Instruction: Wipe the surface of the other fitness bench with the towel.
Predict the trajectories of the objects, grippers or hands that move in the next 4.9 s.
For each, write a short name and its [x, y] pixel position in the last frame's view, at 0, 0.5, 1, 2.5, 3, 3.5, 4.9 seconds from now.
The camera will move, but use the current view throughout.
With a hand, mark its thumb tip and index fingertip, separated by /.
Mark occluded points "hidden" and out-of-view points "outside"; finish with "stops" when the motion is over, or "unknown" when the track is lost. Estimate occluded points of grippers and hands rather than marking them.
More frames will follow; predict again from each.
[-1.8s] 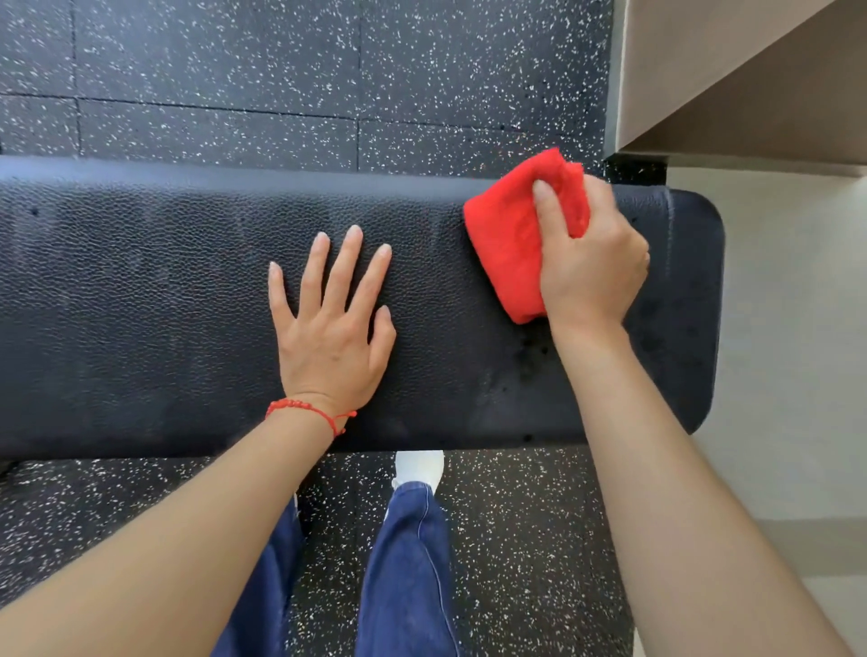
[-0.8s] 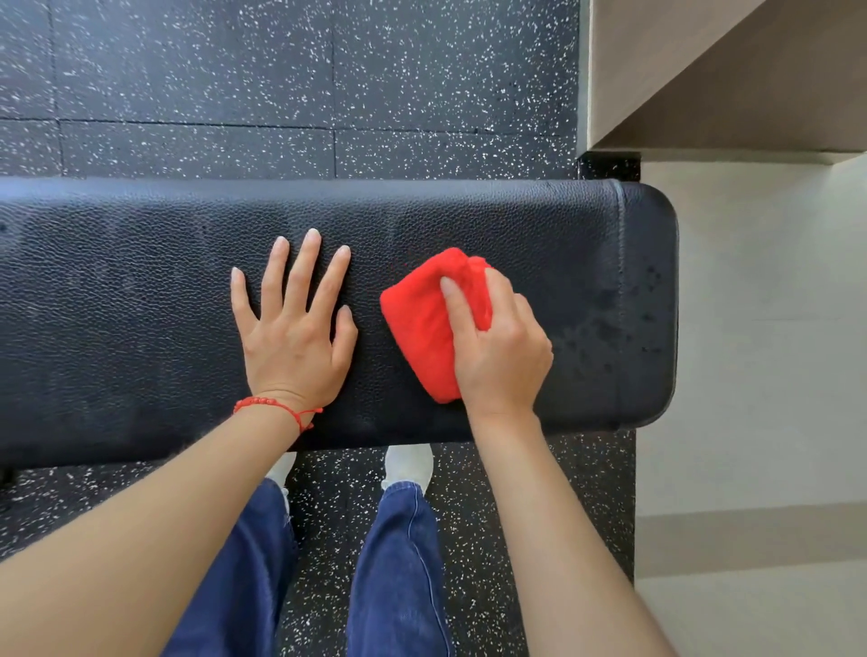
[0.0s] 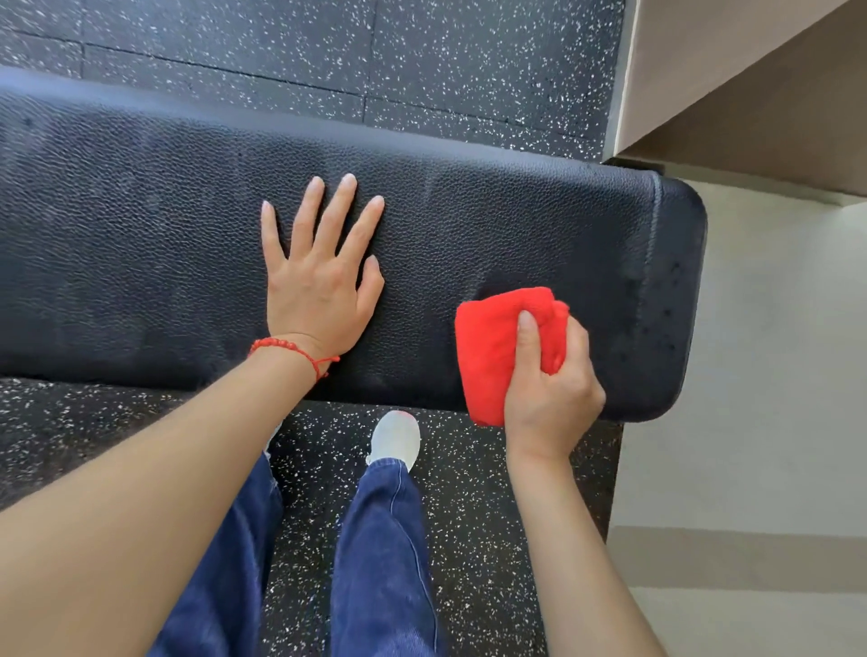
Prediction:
red towel: [501, 350] [395, 381] [290, 391] hidden hidden [152, 390] outside
left hand: [368, 251]/[372, 199] [266, 309]/[267, 263] [88, 345]/[61, 296] outside outside outside outside
right hand: [529, 312]/[554, 303] [385, 350]/[430, 321] [266, 368]/[311, 335] unknown

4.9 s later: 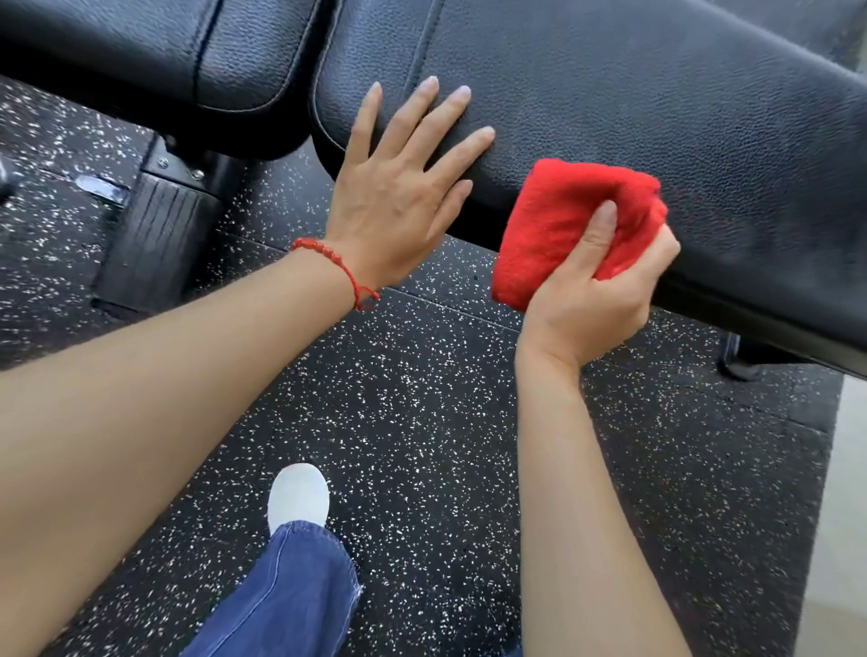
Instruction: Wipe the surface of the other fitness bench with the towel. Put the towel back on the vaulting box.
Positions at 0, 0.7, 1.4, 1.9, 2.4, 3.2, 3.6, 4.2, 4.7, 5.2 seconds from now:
red towel: [572, 228] [539, 226] [396, 174] [223, 124] [39, 71] [108, 131] outside hidden hidden hidden
left hand: [463, 172]/[476, 122] [308, 128]/[292, 46] [255, 120]/[253, 47] outside outside outside outside unknown
right hand: [618, 200]/[642, 214] [588, 195]/[613, 209] [423, 129]/[470, 149] unknown

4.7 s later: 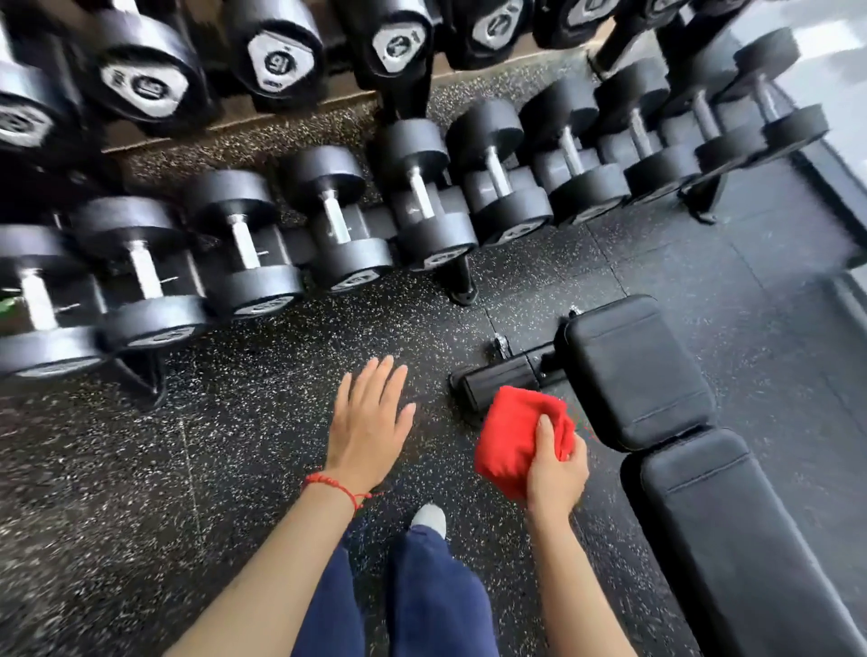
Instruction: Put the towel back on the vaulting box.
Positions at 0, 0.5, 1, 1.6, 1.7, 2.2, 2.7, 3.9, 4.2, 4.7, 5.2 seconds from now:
red towel: [520, 438] [299, 435] outside outside outside outside outside outside outside outside outside
left hand: [409, 401]/[395, 377] [144, 467]/[144, 435] outside outside outside outside outside outside outside outside outside
right hand: [546, 418]/[548, 426] [305, 401]/[325, 404] outside outside outside outside outside outside outside outside outside

